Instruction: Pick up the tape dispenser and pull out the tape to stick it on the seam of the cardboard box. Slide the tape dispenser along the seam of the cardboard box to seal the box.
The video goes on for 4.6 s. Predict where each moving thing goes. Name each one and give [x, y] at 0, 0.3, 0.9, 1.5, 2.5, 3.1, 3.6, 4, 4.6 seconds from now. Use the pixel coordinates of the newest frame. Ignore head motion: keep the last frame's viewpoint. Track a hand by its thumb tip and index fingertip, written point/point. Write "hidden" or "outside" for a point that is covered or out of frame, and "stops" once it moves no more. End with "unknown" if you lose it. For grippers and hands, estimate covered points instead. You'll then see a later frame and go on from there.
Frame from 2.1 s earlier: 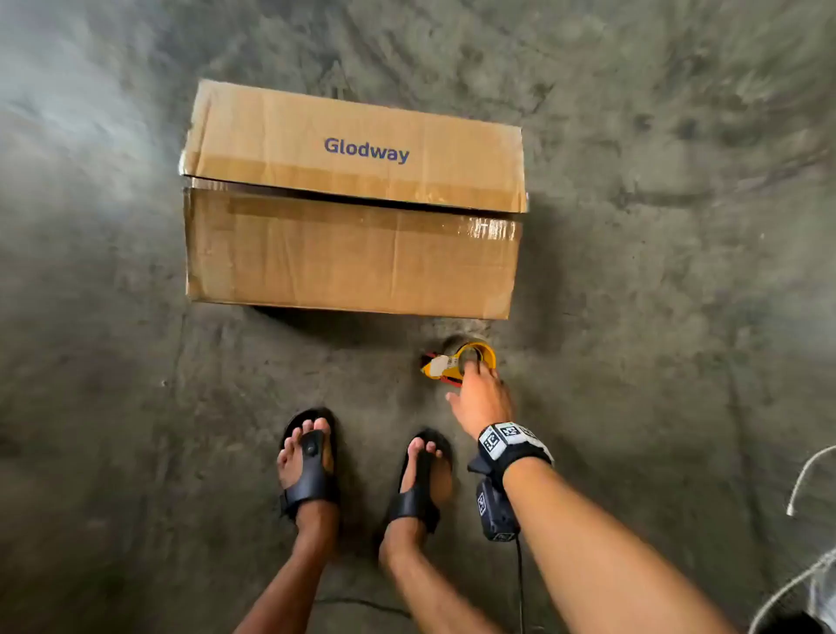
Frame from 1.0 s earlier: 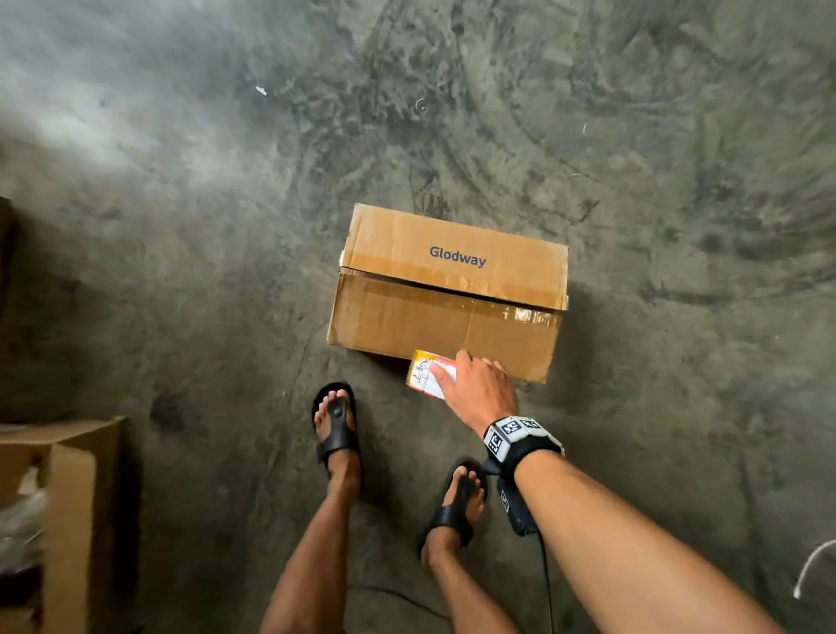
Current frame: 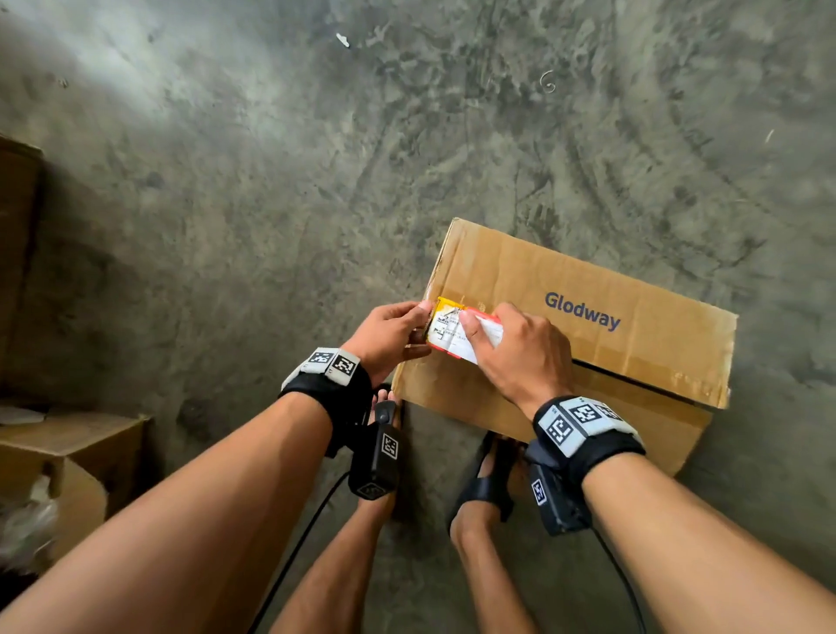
yellow and red tape dispenser: [474, 336] [467, 335] [470, 331] [526, 349] [517, 344] stops
left hand: [428, 307]/[442, 317] [423, 319]/[437, 321] [430, 301]/[434, 313] [367, 283]/[369, 290] [380, 289]/[382, 297] [413, 298]/[413, 309] [423, 290]/[424, 299] [444, 306]/[418, 266] [471, 325]/[468, 287]
right hand: [464, 317]/[497, 335] [458, 315]/[491, 335] [466, 310]/[499, 331] [517, 331]/[550, 352] [507, 330]/[541, 348] [507, 329]/[540, 347] [505, 325]/[537, 340] stops

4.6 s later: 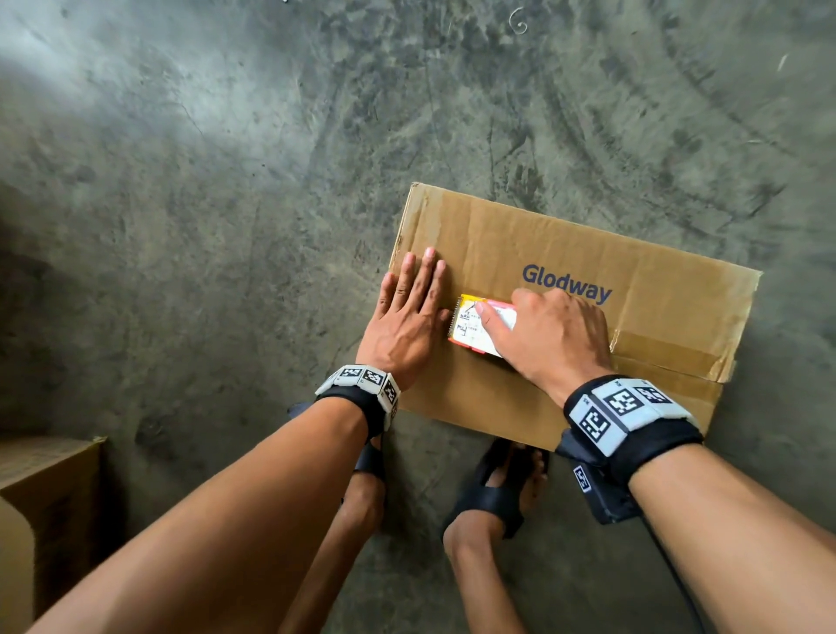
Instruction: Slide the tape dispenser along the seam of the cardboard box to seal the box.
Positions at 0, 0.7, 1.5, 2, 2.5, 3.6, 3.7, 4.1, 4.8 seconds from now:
yellow and red tape dispenser: [494, 328] [504, 333] [605, 356] [605, 355] [599, 358] [690, 383] [691, 384] [696, 386] [759, 400]
left hand: [442, 308]/[436, 263] [448, 314]/[438, 269] [481, 315]/[457, 266] [550, 341]/[538, 292] [542, 338]/[538, 291] [620, 357]/[618, 309] stops
right hand: [484, 306]/[521, 319] [496, 310]/[527, 315] [600, 332]/[631, 346] [601, 332]/[630, 345] [604, 332]/[623, 338] [697, 363]/[722, 373] [697, 364]/[720, 373] [705, 363]/[721, 369] [768, 381]/[785, 387]

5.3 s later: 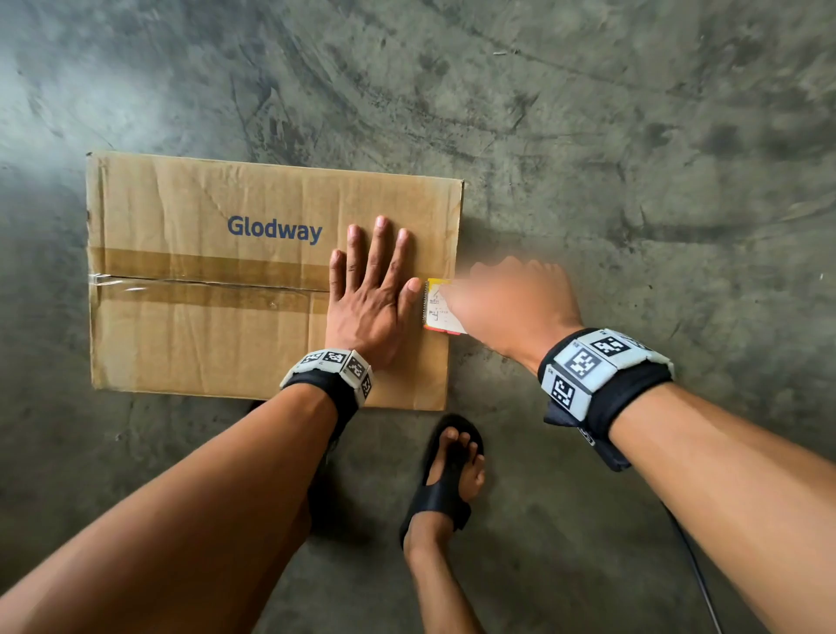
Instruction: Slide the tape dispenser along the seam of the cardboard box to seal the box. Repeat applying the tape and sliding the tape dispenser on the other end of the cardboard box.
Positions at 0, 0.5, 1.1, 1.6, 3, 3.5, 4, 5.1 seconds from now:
yellow and red tape dispenser: [453, 307] [505, 307] [494, 310] [517, 312] [392, 374] [415, 353] [423, 357] [436, 312]
left hand: [411, 281]/[402, 234] [415, 281]/[403, 234] [416, 280]/[403, 232] [468, 304]/[401, 234] [369, 315]/[374, 326] [412, 280]/[411, 287] [425, 161]/[416, 166] [444, 148]/[434, 154]
right hand: [447, 287]/[486, 289] [495, 286]/[531, 290] [498, 291]/[519, 296] [528, 293]/[545, 310] [416, 349]/[430, 404] [436, 321]/[430, 371] [444, 337]/[439, 377] [454, 287]/[450, 326]

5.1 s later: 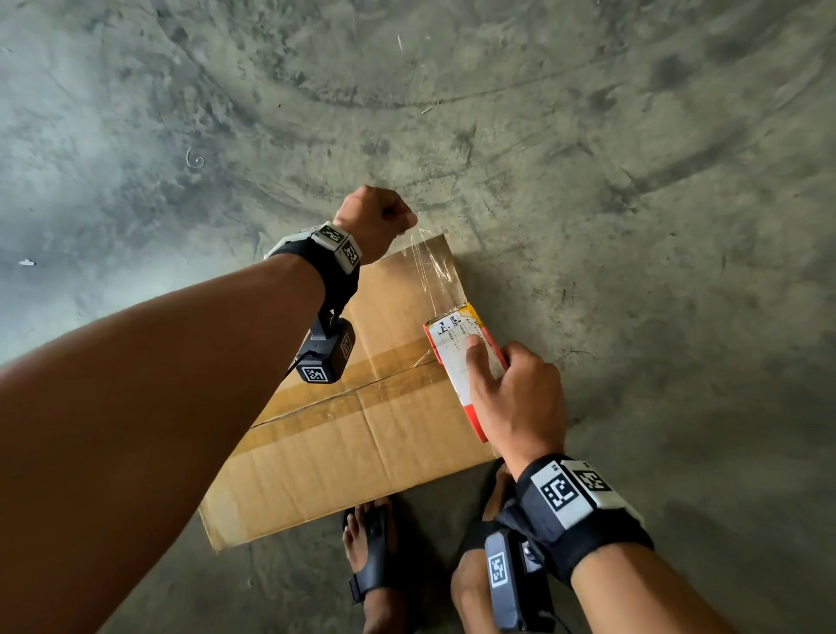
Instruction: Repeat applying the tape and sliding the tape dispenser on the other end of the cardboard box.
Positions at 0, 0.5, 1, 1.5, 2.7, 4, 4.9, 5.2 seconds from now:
yellow and red tape dispenser: [468, 365] [465, 363] [465, 365] [465, 362] [489, 448] [512, 513] [513, 518] [525, 532]
left hand: [412, 216]/[406, 223] [417, 231]/[410, 238] [426, 231]/[412, 263] [437, 291]/[436, 244] [452, 309]/[443, 254] [463, 371]/[475, 327] [486, 428]/[478, 370] [489, 429]/[480, 369]
right hand: [473, 336]/[487, 371] [471, 337]/[486, 372] [470, 337]/[488, 375] [471, 336]/[495, 376] [493, 420]/[507, 447] [522, 488]/[534, 514] [523, 495]/[533, 517] [539, 512]/[545, 532]

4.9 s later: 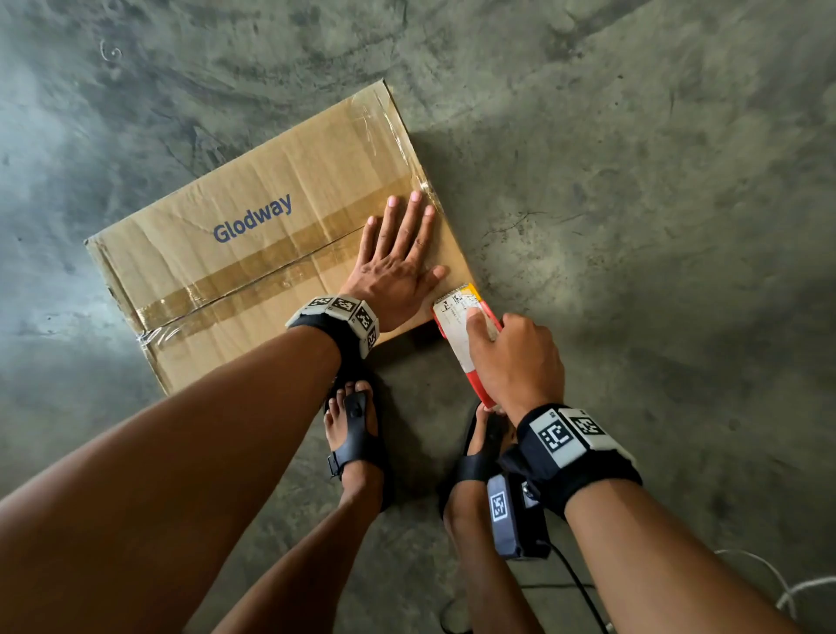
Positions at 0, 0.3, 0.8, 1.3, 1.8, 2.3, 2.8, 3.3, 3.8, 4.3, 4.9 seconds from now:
yellow and red tape dispenser: [470, 337] [482, 346] [484, 346] [477, 341] [478, 342] [494, 391] [506, 348] [527, 340] [438, 336] [234, 415] [32, 475]
left hand: [441, 268]/[427, 212] [443, 268]/[429, 211] [443, 268]/[430, 211] [444, 268]/[429, 211] [444, 268]/[429, 211] [442, 266]/[428, 208] [477, 306]/[437, 223] [472, 317]/[439, 226] [369, 287]/[388, 282] [186, 359]/[216, 370] [51, 413]/[51, 415]
right hand: [476, 308]/[491, 338] [491, 318]/[503, 349] [488, 321]/[505, 346] [487, 315]/[503, 340] [489, 316]/[501, 333] [490, 370]/[504, 383] [514, 316]/[533, 340] [539, 308]/[552, 343] [429, 289]/[489, 338] [208, 372]/[283, 401] [11, 433]/[78, 470]

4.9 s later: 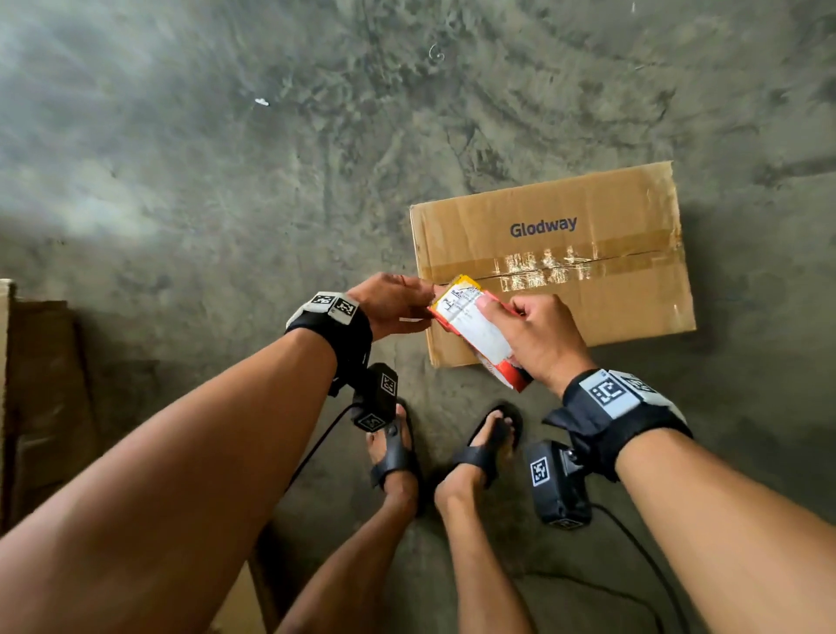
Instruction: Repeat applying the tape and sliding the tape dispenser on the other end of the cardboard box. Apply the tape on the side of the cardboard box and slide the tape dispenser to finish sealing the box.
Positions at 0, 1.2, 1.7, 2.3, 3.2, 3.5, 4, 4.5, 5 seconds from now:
yellow and red tape dispenser: [479, 329] [460, 302] [446, 283] [442, 284] [441, 284] [441, 283] [444, 299] [449, 333] [447, 334]
left hand: [436, 296]/[445, 298] [420, 210]/[419, 210] [419, 182]/[418, 184] [419, 197]/[417, 198] [439, 198]/[414, 225] [445, 235]/[444, 198] [448, 238]/[447, 199] [452, 237]/[446, 198] [459, 273]/[455, 229]
right hand: [482, 299]/[519, 336] [469, 280]/[480, 324] [453, 262]/[460, 302] [449, 265]/[456, 301] [448, 263]/[455, 297] [449, 263]/[460, 297] [452, 276]/[457, 315] [455, 311]/[461, 343] [456, 311]/[462, 342]

